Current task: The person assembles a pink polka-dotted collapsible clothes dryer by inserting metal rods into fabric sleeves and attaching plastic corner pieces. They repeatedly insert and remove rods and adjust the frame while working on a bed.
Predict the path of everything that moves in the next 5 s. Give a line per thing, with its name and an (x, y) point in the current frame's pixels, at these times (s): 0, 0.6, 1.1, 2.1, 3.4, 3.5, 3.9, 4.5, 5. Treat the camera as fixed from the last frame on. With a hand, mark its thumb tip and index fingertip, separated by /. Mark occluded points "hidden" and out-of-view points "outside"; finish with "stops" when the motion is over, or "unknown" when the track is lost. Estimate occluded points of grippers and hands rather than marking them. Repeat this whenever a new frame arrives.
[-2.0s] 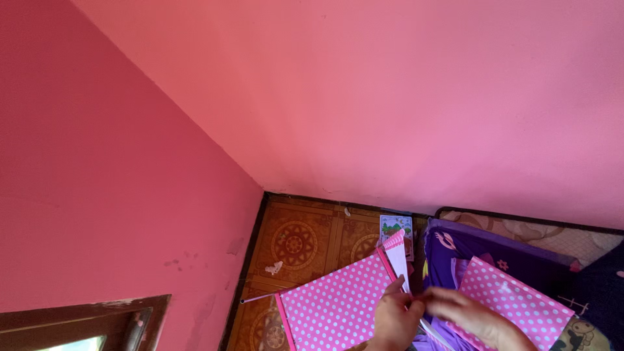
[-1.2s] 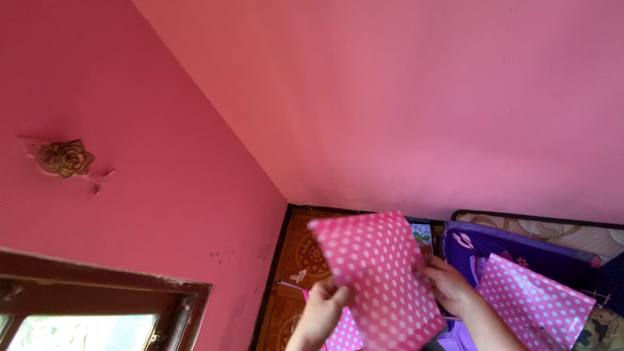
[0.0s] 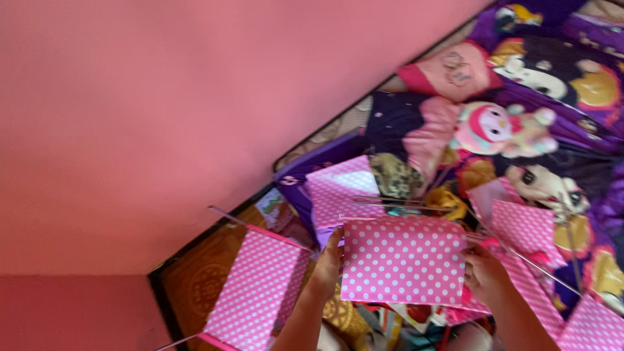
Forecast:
pink polka-dot rack frame: (255, 291) (255, 291) (255, 291) (255, 291) (298, 244) (295, 243) (291, 237) (296, 232) (296, 206)
pink polka-dot fabric panel: (403, 261) (466, 304) (466, 304) (466, 304) hidden hidden hidden hidden hidden
metal rod: (226, 214) (226, 214) (226, 214) (226, 214) (321, 192) (321, 192) (321, 193) (305, 198) (298, 186)
metal rod: hidden hidden hidden (406, 219) hidden hidden hidden hidden (376, 203)
metal rod: (177, 342) (177, 342) (177, 342) (177, 342) (241, 266) (239, 264) (238, 259) hidden hidden
left hand: (336, 233)/(346, 232) (376, 299)/(378, 300) (359, 286)/(375, 290) (327, 218)/(335, 217) (326, 198)/(317, 189) (320, 200)/(308, 192) (309, 225)/(299, 218) (316, 249)/(312, 249) (316, 232)/(313, 233)
right hand: (463, 252)/(461, 249) (526, 341)/(521, 344) (439, 309)/(435, 308) (364, 212)/(358, 194) (330, 211)/(329, 212) (331, 209)/(330, 211) (332, 210)/(332, 213) (326, 225)/(329, 227) (334, 211)/(335, 219)

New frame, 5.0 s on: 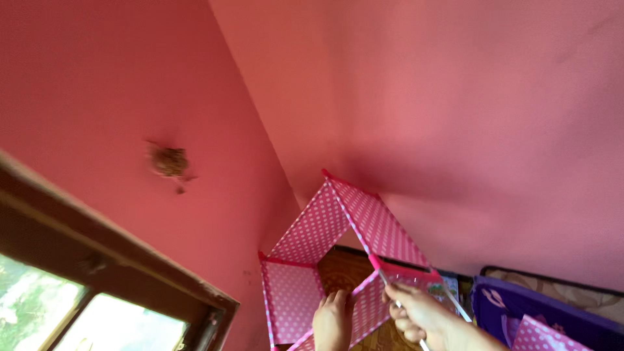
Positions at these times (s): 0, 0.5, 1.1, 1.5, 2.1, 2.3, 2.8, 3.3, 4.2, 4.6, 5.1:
pink polka-dot rack frame: (341, 263) (352, 304) outside outside outside outside hidden hidden hidden hidden hidden
metal rod: (405, 314) outside outside outside outside outside outside hidden hidden hidden outside
metal rod: (453, 297) (606, 291) outside outside outside outside hidden hidden hidden hidden hidden
left hand: (352, 298)/(347, 296) (387, 280)/(404, 275) (408, 335)/(425, 305) outside/(417, 317) outside/(401, 310) outside/(399, 309) outside outside outside outside unknown
right hand: (391, 288)/(389, 300) outside outside outside outside outside outside unknown

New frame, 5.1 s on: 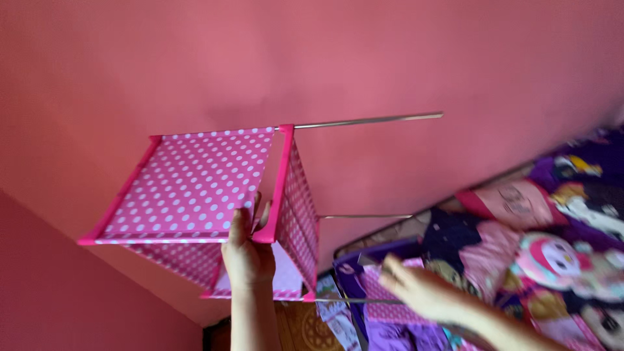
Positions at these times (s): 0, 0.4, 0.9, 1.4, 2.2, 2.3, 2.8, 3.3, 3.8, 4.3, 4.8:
pink polka-dot rack frame: (215, 210) (242, 274) (271, 297) (253, 291) (315, 299) (318, 298) (339, 326) (331, 319) (310, 332) (325, 300) (315, 302)
metal rod: (439, 307) (473, 297) outside outside hidden hidden hidden hidden hidden hidden hidden
metal rod: (369, 121) (417, 199) (468, 264) (474, 271) (546, 330) (548, 340) outside outside outside outside outside
metal rod: (366, 216) (398, 298) outside outside outside outside outside outside (545, 328) (571, 254) (547, 250)
metal rod: (363, 300) outside outside outside outside outside outside outside outside hidden hidden
left hand: (234, 213)/(241, 196) (290, 281)/(293, 258) (323, 329)/(323, 307) (332, 341)/(335, 320) outside outside (417, 343)/(411, 342) (434, 313)/(416, 306) (431, 271)/(407, 293) (423, 274)/(400, 302) (433, 259)/(407, 292)
right hand: (381, 278)/(389, 273) (484, 280)/(481, 281) outside outside (475, 271)/(476, 302) (471, 277)/(478, 304) (437, 312)/(450, 341) (445, 286)/(459, 315) (435, 298)/(451, 327) (430, 313)/(447, 328) (448, 305)/(471, 307)

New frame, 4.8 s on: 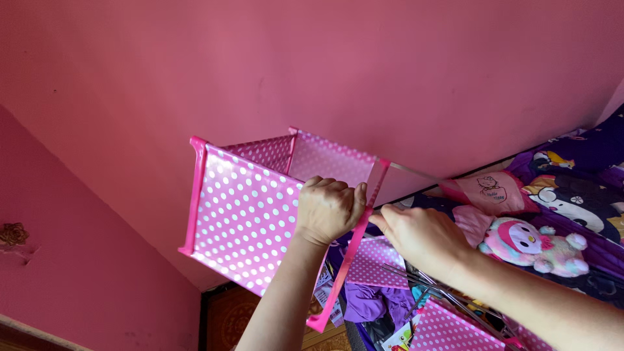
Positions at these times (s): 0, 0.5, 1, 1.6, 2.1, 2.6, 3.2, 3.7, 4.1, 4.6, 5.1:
pink polka-dot rack frame: (283, 214) (289, 202) (274, 208) (301, 206) (312, 189) (291, 211) (278, 258) (296, 279) (288, 247) (293, 238) (302, 244)
metal rod: (449, 268) (473, 287) (462, 260) (461, 309) (457, 287) (460, 305) (452, 276) (503, 227) (467, 257) (503, 249) (470, 282)
metal rod: (439, 181) (454, 202) (441, 188) (480, 223) (496, 188) (445, 235) (472, 242) (493, 247) (432, 208) (455, 184) (462, 216)
metal rod: hidden hidden hidden hidden hidden (388, 308) (393, 336) (457, 347) hidden hidden hidden
left hand: (362, 185)/(345, 209) (369, 190)/(349, 210) (364, 188)/(348, 207) (362, 194)/(346, 211) (365, 195)/(350, 214) (375, 197)/(363, 205) (359, 201)/(353, 222) (357, 191)/(355, 216) (363, 201)/(354, 218) (364, 192)/(357, 210) (372, 209)/(362, 226)
right hand: (375, 222)/(394, 228) (381, 221)/(402, 247) (374, 214)/(392, 235) (394, 242)/(413, 268) (391, 248)/(409, 265) (402, 235)/(424, 266) (384, 248)/(388, 238) (378, 222)/(401, 218) (380, 222)/(400, 245) (384, 227)/(410, 229) (385, 237)/(407, 257)

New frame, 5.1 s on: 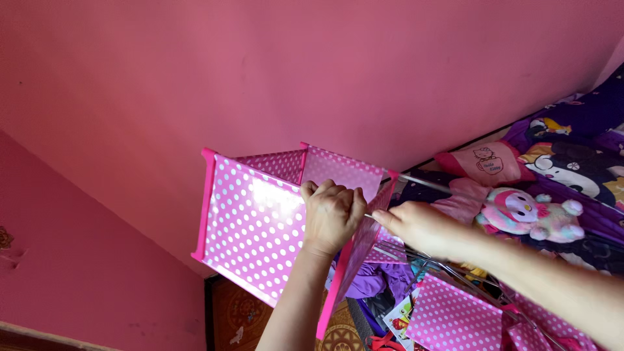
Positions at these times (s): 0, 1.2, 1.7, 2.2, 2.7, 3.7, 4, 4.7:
pink polka-dot rack frame: (293, 229) (274, 264) (309, 255) (336, 249) (278, 260) (263, 238) (269, 251) (267, 243)
metal rod: (458, 253) (454, 276) hidden hidden hidden hidden hidden hidden
metal rod: (449, 190) (437, 206) (497, 187) (483, 221) (462, 242) (484, 179) (490, 172) (486, 185)
metal rod: hidden (428, 295) (474, 295) (470, 148) (462, 141) (439, 120) (437, 143) (436, 140)
left hand: (360, 189)/(351, 207) (307, 211)/(301, 231) (273, 233)/(263, 256) (343, 200)/(331, 198) (364, 209)/(343, 211) (347, 176)/(321, 181) (352, 174)/(325, 187) (362, 181)/(333, 193)
right hand: (375, 217)/(398, 235) (427, 229)/(432, 225) (420, 181)/(424, 179) (380, 223)/(383, 216) (386, 230)/(390, 237) (392, 196)/(398, 181) (380, 193)/(408, 183) (398, 206)/(429, 198)

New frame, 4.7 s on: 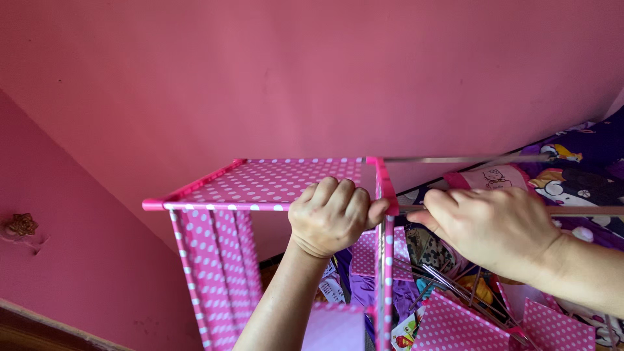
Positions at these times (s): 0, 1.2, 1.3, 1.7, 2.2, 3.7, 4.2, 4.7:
pink polka-dot rack frame: (283, 249) (278, 256) (279, 255) (273, 253) (287, 252) (264, 266) (285, 273) (317, 270)
metal rod: (517, 210) (499, 243) (494, 246) (502, 251) (515, 273) (545, 238) (519, 309) hidden
metal rod: (468, 159) (467, 187) (455, 198) (467, 192) (454, 201) (407, 144) (430, 162) (499, 181)
left hand: (387, 195)/(354, 204) (381, 207)/(348, 213) (385, 214)/(351, 219) (389, 210)/(354, 213) (394, 220)/(363, 221) (268, 179)/(262, 195) (331, 212)/(293, 216) (375, 246)/(330, 237)
right hand: (420, 222)/(453, 217) (401, 226)/(432, 240) (410, 221)/(447, 244) (424, 240)/(451, 244) (427, 228)/(465, 260) (450, 214)/(469, 228) (440, 263)/(443, 263) (450, 242)/(444, 234)

